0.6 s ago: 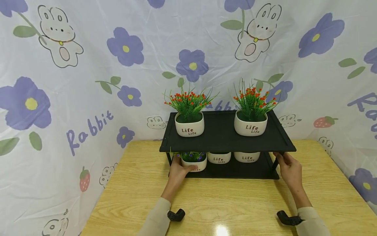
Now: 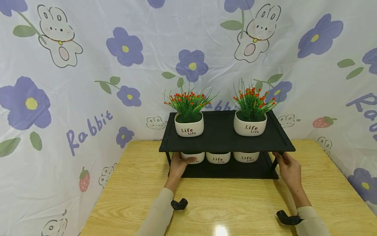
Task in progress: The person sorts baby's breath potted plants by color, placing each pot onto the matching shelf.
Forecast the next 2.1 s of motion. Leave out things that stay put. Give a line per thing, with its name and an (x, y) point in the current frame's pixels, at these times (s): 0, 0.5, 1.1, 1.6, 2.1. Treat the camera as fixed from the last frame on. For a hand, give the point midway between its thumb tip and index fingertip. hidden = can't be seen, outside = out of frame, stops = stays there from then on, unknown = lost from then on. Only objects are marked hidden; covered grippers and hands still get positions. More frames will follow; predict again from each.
left hand: (186, 150) (187, 148) (186, 149) (184, 149) (180, 156)

